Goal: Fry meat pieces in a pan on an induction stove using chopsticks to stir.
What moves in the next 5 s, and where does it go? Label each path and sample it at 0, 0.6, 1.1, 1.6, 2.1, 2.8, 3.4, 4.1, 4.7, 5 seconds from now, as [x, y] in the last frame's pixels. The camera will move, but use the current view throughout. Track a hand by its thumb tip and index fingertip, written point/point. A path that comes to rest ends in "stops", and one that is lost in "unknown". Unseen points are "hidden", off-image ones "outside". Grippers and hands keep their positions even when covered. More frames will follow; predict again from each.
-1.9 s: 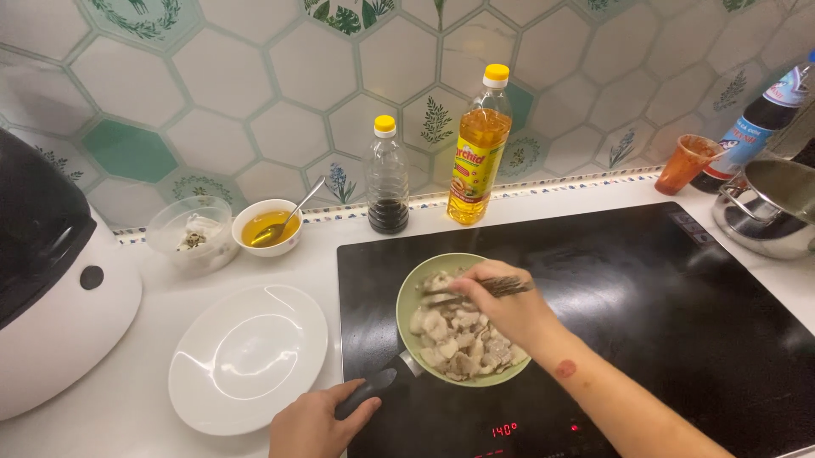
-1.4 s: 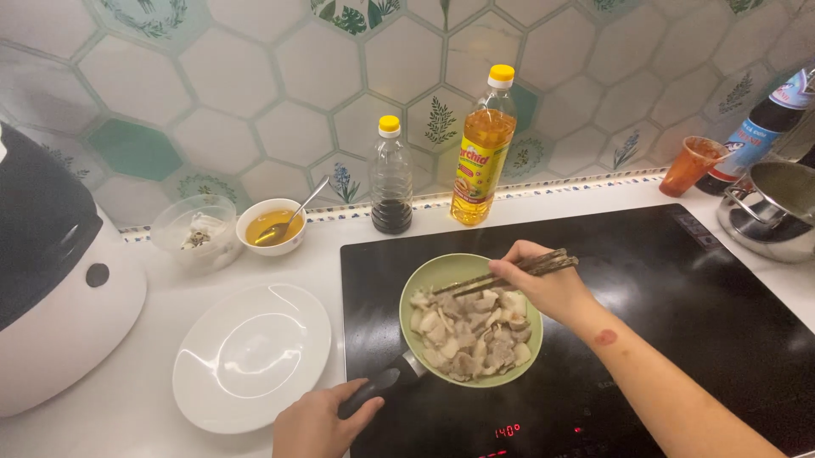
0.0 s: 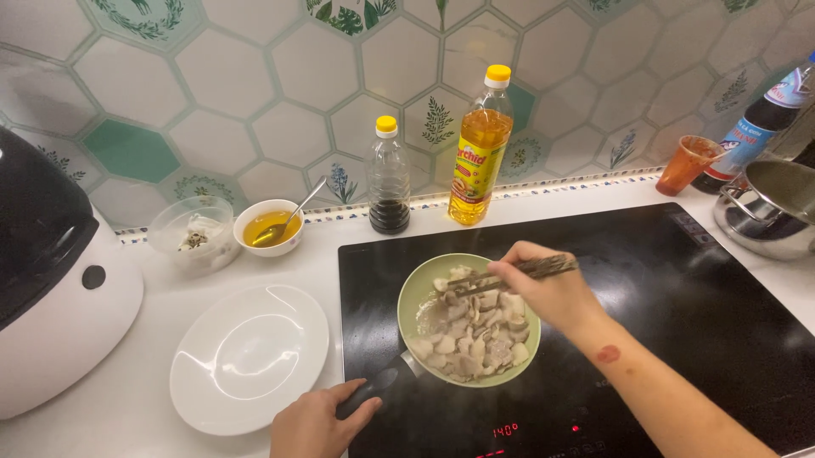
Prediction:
dark wooden chopsticks: [509, 276] [506, 306] [554, 264] [510, 327] [531, 264] [535, 269] [502, 314] [538, 294] [541, 269] [529, 298]
right hand: [491, 270]/[498, 276] [489, 293]/[491, 301] [534, 259]/[534, 261] [495, 322]/[497, 327] [523, 258]/[521, 259] [520, 261]/[517, 267] [496, 297]/[492, 306] [525, 278]/[522, 290] [529, 273]/[528, 271] [529, 290]/[528, 294]

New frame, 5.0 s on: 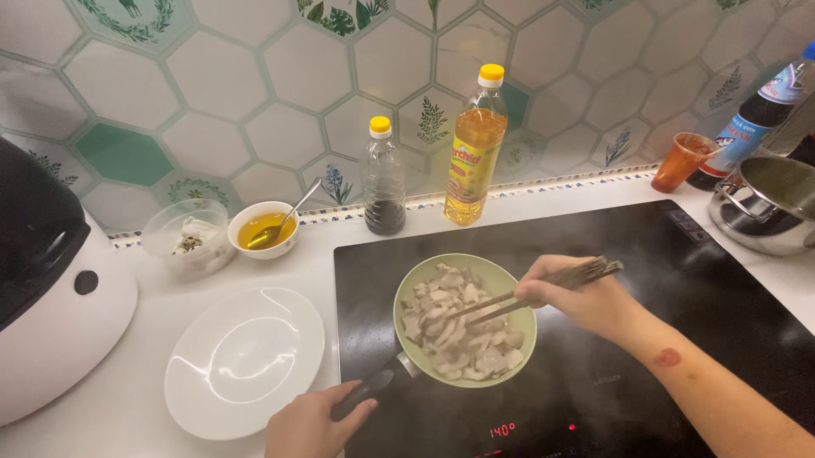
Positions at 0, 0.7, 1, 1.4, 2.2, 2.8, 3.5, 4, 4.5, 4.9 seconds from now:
dark wooden chopsticks: [525, 296] [529, 260] [520, 281] [497, 278] [528, 255] [484, 294] [495, 320] [518, 267] [479, 330] [534, 264]
left hand: [372, 404]/[357, 385] [372, 405]/[356, 384] [371, 405]/[358, 387] [370, 405]/[358, 383] [372, 403]/[357, 385] [373, 405]/[357, 380] [375, 403]/[358, 384] [371, 408]/[356, 382] [364, 402]/[346, 378] [364, 385]/[342, 370]
right hand: [525, 289]/[525, 293] [521, 261]/[518, 260] [500, 266]/[509, 282] [478, 273]/[477, 275] [512, 249]/[509, 253] [470, 286]/[466, 293] [486, 301]/[484, 305] [511, 263]/[509, 263] [471, 320]/[471, 327] [521, 260]/[522, 260]

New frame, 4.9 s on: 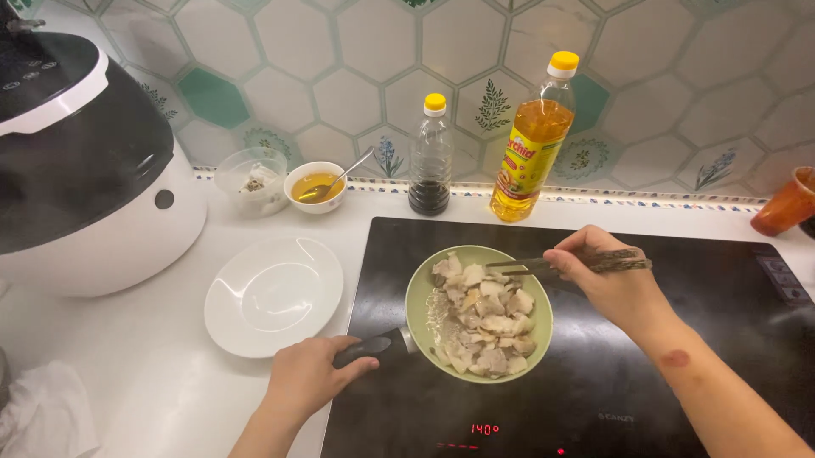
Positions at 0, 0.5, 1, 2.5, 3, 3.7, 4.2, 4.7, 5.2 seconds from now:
dark wooden chopsticks: [567, 263] [543, 319] [556, 269] [539, 325] [580, 309] [571, 290] [524, 272] [500, 310] [532, 281]
left hand: [377, 367]/[356, 349] [386, 376]/[366, 358] [391, 389]/[370, 365] [393, 386]/[371, 364] [393, 388]/[371, 366] [393, 387]/[375, 372] [392, 389]/[374, 379] [392, 387]/[375, 370] [394, 387]/[377, 369]
right hand: [553, 259]/[553, 258] [527, 299]/[531, 309] [541, 269]/[544, 270] [525, 328]/[528, 327] [566, 278]/[571, 302] [559, 289]/[557, 288] [515, 265]/[519, 267] [483, 304]/[493, 306] [519, 270]/[522, 276]

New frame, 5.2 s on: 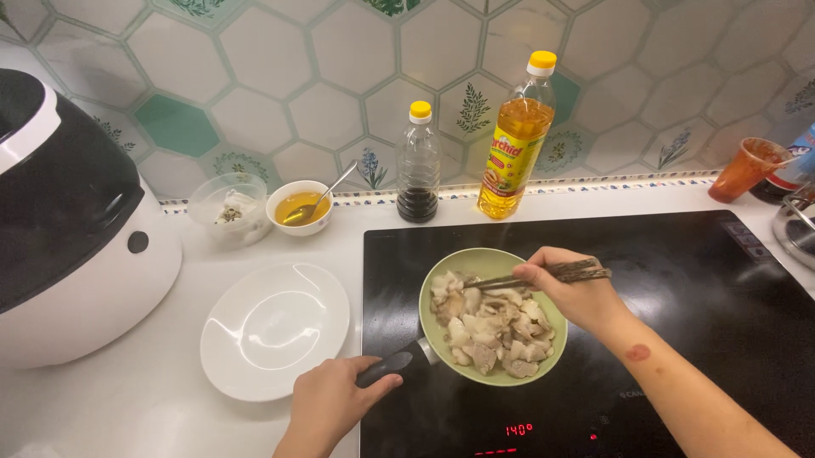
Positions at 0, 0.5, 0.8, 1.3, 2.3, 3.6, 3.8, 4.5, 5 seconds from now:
dark wooden chopsticks: [535, 277] [541, 277] [576, 278] [535, 326] [553, 305] [552, 269] [552, 283] [573, 257] [529, 319]
right hand: [522, 266]/[525, 273] [528, 271]/[528, 276] [563, 261]/[559, 269] [519, 329]/[524, 327] [533, 307]/[533, 307] [539, 264]/[538, 268] [532, 272]/[531, 281] [554, 247]/[554, 253] [506, 302]/[512, 311]

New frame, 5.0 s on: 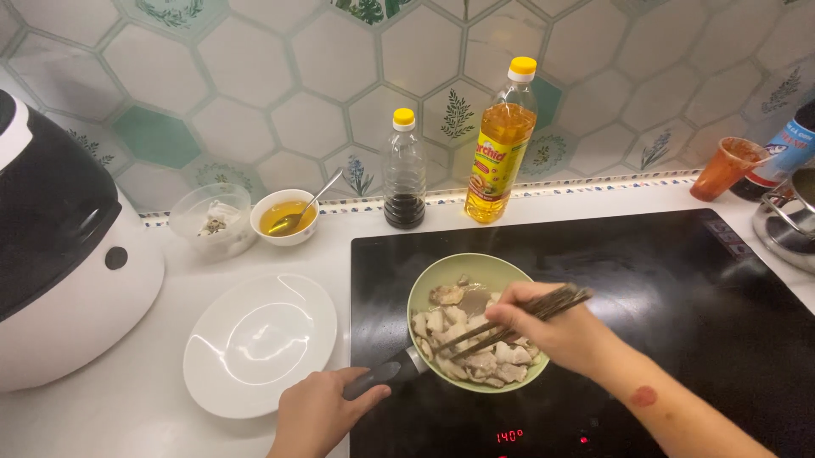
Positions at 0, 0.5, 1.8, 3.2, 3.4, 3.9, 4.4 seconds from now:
dark wooden chopsticks: [514, 324] [540, 281] [500, 304] [520, 338] [532, 297] [577, 312] [566, 274]
pale sliced meat pieces: [475, 335] [482, 326] [477, 335] [473, 327] [478, 322] stops
right hand: [491, 308]/[498, 317] [527, 275]/[529, 280] [488, 286]/[485, 297] [498, 354]/[504, 346] [515, 304]/[520, 299] [557, 317]/[560, 312] [545, 280]/[548, 278]

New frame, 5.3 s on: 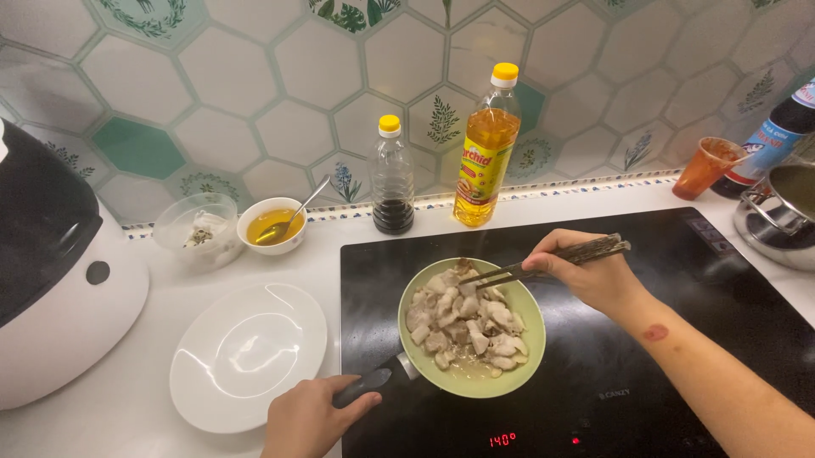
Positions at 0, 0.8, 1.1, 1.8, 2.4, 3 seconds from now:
dark wooden chopsticks: [545, 265] [540, 309] [526, 340] [528, 282] [522, 275] [481, 310]
right hand: [531, 259]/[529, 262] [520, 285]/[525, 307] [507, 345]/[515, 341] [506, 275]/[512, 285] [503, 262]/[501, 268] [464, 299]/[467, 305]

